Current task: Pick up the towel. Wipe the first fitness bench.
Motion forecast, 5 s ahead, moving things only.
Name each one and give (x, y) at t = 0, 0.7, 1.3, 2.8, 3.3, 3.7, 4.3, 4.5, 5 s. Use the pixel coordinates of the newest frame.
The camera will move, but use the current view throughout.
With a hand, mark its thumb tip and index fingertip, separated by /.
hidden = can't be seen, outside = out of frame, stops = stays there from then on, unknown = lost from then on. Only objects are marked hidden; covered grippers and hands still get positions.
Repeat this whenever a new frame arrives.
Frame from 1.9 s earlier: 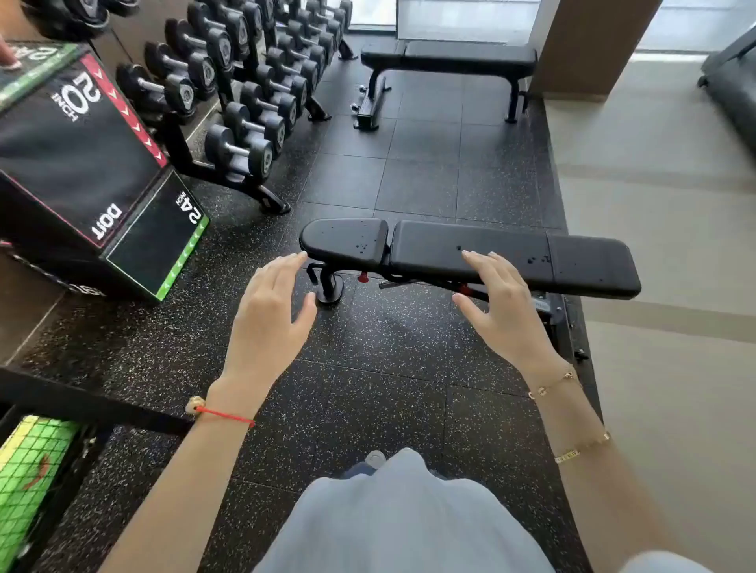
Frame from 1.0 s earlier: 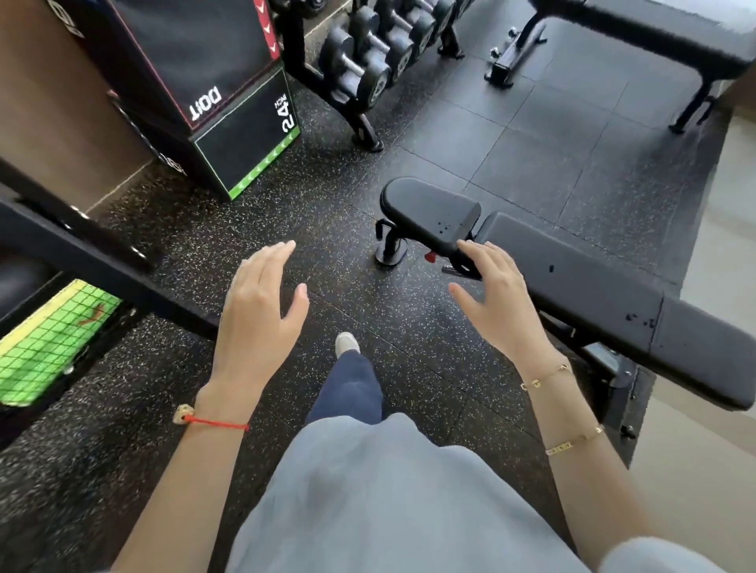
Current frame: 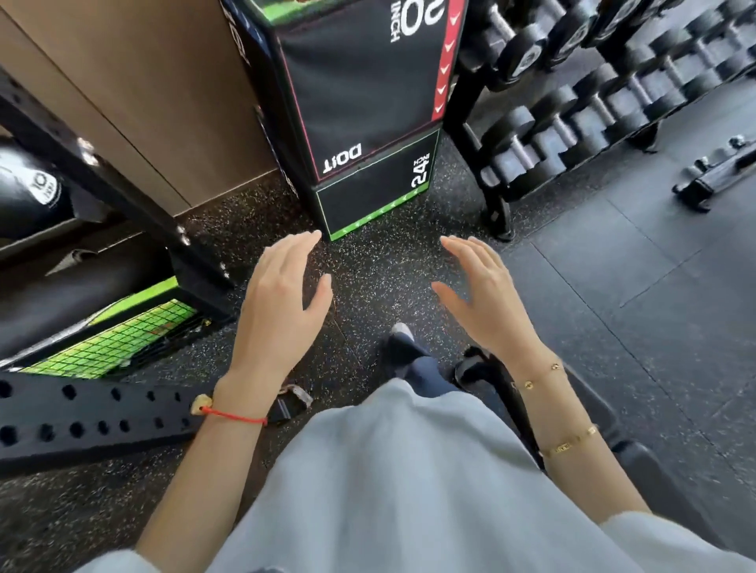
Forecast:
red towel: hidden outside outside outside outside outside (410, 80) (430, 143) (493, 301)
left hand: (324, 274)/(316, 233) (301, 61)/(286, 33) outside outside outside outside (380, 41)/(396, 37) (406, 90)/(424, 88) (466, 222)/(486, 223)
right hand: (437, 283)/(445, 241) (395, 65)/(393, 36) outside outside outside outside (420, 78)/(436, 69) (440, 145)/(456, 136) (507, 300)/(529, 303)

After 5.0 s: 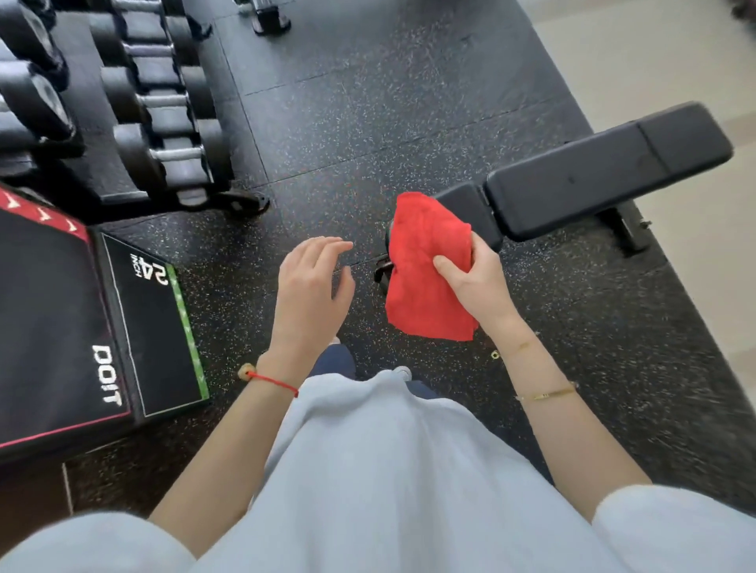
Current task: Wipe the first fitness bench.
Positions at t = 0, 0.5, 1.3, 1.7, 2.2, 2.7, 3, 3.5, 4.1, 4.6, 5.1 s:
red towel: (429, 269) (474, 202) (463, 220) (456, 231) (462, 235) (464, 242) (476, 218) (466, 220) (428, 244) (421, 248) (442, 231)
left hand: (341, 271)/(345, 249) (397, 202)/(401, 183) (422, 232)/(422, 218) (414, 237)/(412, 224) (411, 238)/(407, 229) (409, 241)/(406, 231) (410, 241)/(405, 231) (409, 241)/(405, 231) (392, 245)/(388, 233) (392, 246)/(388, 234) (398, 243)/(394, 231)
right hand: (436, 258)/(442, 238) (473, 203)/(478, 185) (459, 218)/(458, 207) (458, 227)/(462, 207) (443, 237)/(439, 218) (448, 241)/(439, 226) (462, 212)/(458, 194) (449, 215)/(443, 198) (412, 246)/(401, 231) (405, 251)/(393, 237) (423, 230)/(414, 214)

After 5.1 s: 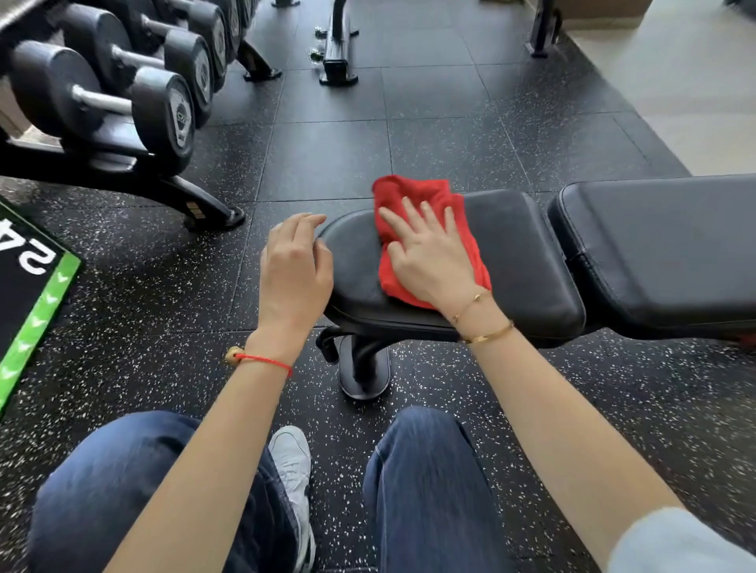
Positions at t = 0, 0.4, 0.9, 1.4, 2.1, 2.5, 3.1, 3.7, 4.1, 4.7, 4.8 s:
red towel: (428, 241) (493, 239) (524, 241) (534, 243) (481, 245) (514, 227) (508, 227) (465, 237) (443, 241) (493, 238) (489, 236)
left hand: (318, 244)/(319, 218) (370, 250)/(372, 231) (374, 256)/(373, 235) (374, 256)/(373, 233) (373, 256)/(373, 235) (371, 256)/(372, 234) (371, 257)/(372, 236) (369, 255)/(366, 226) (293, 249)/(298, 219) (378, 251)/(384, 221) (396, 249)/(401, 220)
right hand: (393, 244)/(383, 208) (468, 239)/(460, 204) (498, 237)/(495, 201) (516, 236)/(510, 202) (455, 244)/(442, 208) (486, 221)/(482, 190) (484, 219)/(478, 188) (437, 233)/(427, 200) (414, 239)/(403, 207) (467, 234)/(460, 202) (460, 232)/(451, 199)

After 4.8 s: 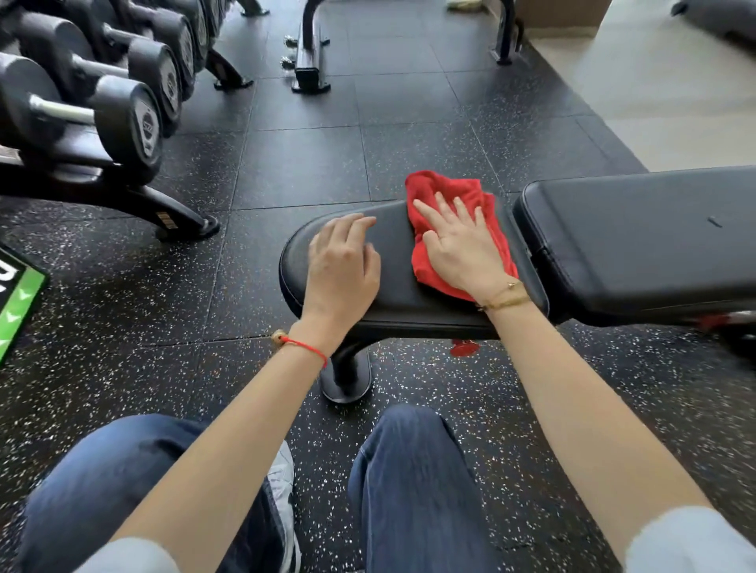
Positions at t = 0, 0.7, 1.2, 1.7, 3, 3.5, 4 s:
red towel: (456, 234) (447, 266) (467, 257) (476, 241) (629, 236) (629, 231) (618, 232)
left hand: (365, 249)/(369, 221) (377, 261)/(375, 237) (377, 260)/(374, 236) (378, 263)/(376, 238) (534, 255)/(520, 230) (530, 258)/(516, 239) (525, 260)/(518, 239)
right hand: (427, 231)/(418, 199) (422, 270)/(403, 234) (446, 257)/(430, 223) (453, 240)/(441, 205) (653, 229)/(627, 202) (590, 239)/(585, 197) (589, 237)/(571, 205)

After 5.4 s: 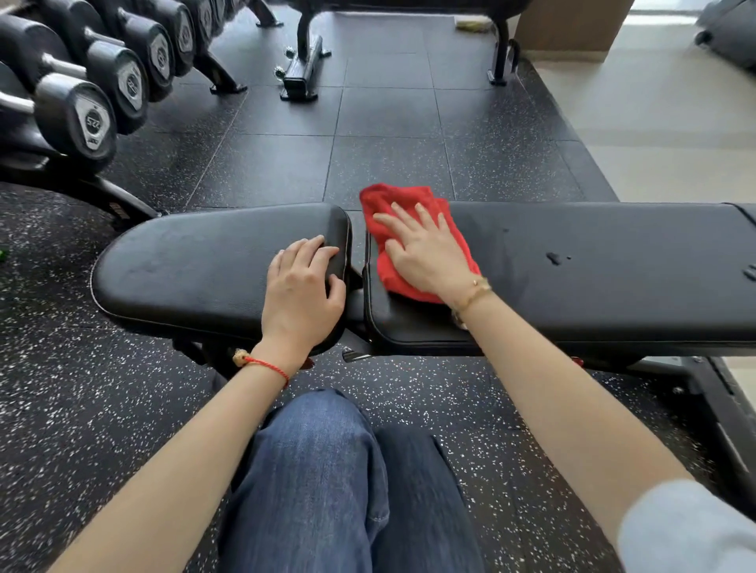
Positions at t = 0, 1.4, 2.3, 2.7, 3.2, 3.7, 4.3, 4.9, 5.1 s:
red towel: (416, 242) (502, 287) (473, 264) (569, 256) (560, 247) (572, 277) (595, 278) (589, 276) (581, 253)
left hand: (330, 279)/(330, 251) (330, 279)/(331, 252) (335, 272)/(340, 248) (432, 273)/(432, 255) (430, 279)/(432, 257) (431, 281)/(434, 259) (430, 281)/(435, 260) (430, 280)/(431, 260) (453, 273)/(451, 250)
right hand: (388, 241)/(376, 215) (477, 288)/(462, 249) (446, 264)/(435, 226) (543, 251)/(539, 217) (534, 242)/(530, 209) (550, 274)/(540, 236) (571, 272)/(561, 236) (568, 272)/(558, 236) (555, 244)/(555, 213)

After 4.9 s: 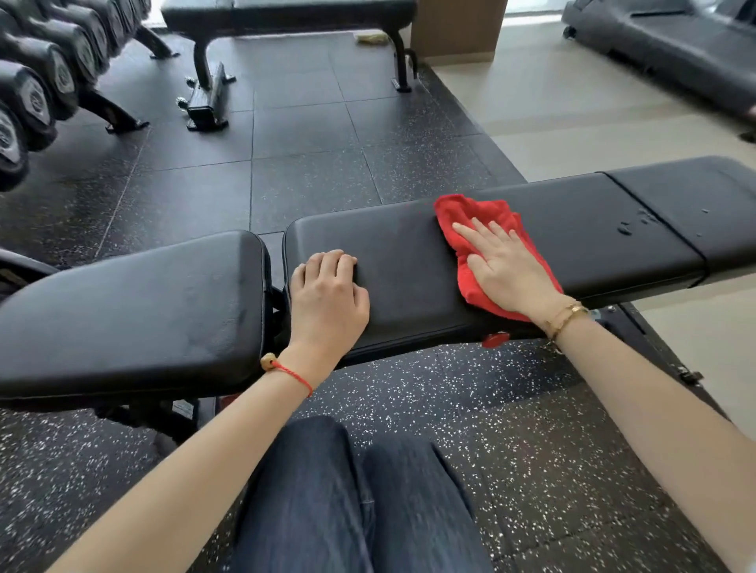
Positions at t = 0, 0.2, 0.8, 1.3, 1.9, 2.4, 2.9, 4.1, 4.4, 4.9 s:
red towel: (493, 255) (484, 235) (489, 233) (521, 218) (521, 216) (549, 223) (577, 240) (648, 240) (640, 230) (611, 237)
left hand: (348, 287)/(347, 267) (368, 276)/(364, 254) (438, 271)/(430, 241) (450, 270)/(435, 250) (445, 272)/(436, 251) (445, 272)/(440, 250) (445, 272)/(434, 251) (502, 252)/(491, 230) stops
right hand: (474, 255)/(460, 223) (459, 231)/(455, 203) (469, 233)/(462, 201) (500, 215)/(490, 188) (499, 218)/(485, 188) (528, 226)/(512, 197) (558, 245)/(538, 214) (627, 240)/(613, 207) (619, 228)/(604, 198) (591, 238)/(571, 207)

